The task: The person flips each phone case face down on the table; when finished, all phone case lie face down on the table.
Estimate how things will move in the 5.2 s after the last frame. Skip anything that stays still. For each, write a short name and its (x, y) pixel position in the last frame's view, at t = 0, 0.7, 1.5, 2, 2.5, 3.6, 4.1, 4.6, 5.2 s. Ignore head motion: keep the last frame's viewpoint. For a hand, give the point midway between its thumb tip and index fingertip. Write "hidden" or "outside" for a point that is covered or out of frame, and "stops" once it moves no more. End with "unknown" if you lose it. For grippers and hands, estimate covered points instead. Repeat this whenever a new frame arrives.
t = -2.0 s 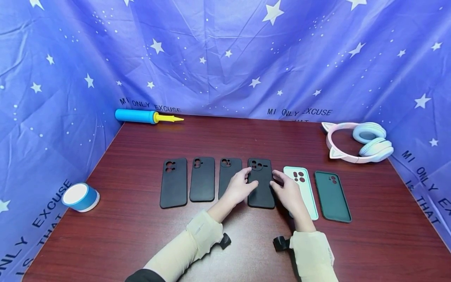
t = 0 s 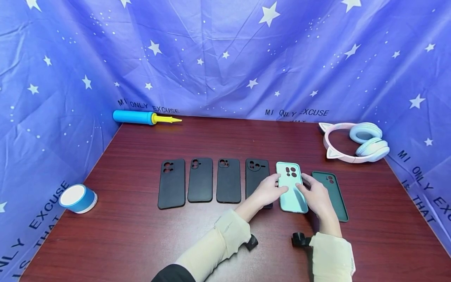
right hand: (304, 178) (301, 178) (295, 178) (294, 175) (290, 174) (303, 173) (303, 178) (303, 180) (316, 174)

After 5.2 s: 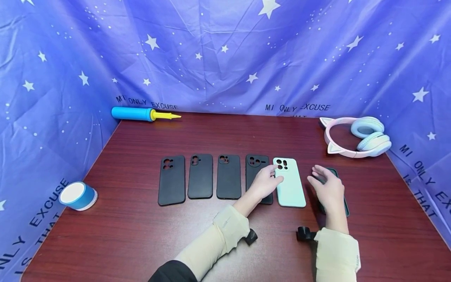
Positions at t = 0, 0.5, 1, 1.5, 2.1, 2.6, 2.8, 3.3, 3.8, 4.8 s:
dark green phone case: (331, 191) (331, 191) (331, 191) (328, 189) (327, 188) (324, 187) (324, 186) (324, 185) stops
left hand: (284, 171) (295, 168) (321, 179) (324, 186) (322, 181) (321, 179) (320, 179) (323, 178) stops
right hand: (317, 170) (350, 175) (349, 181) (342, 181) (341, 181) (336, 179) (335, 178) (332, 175) stops

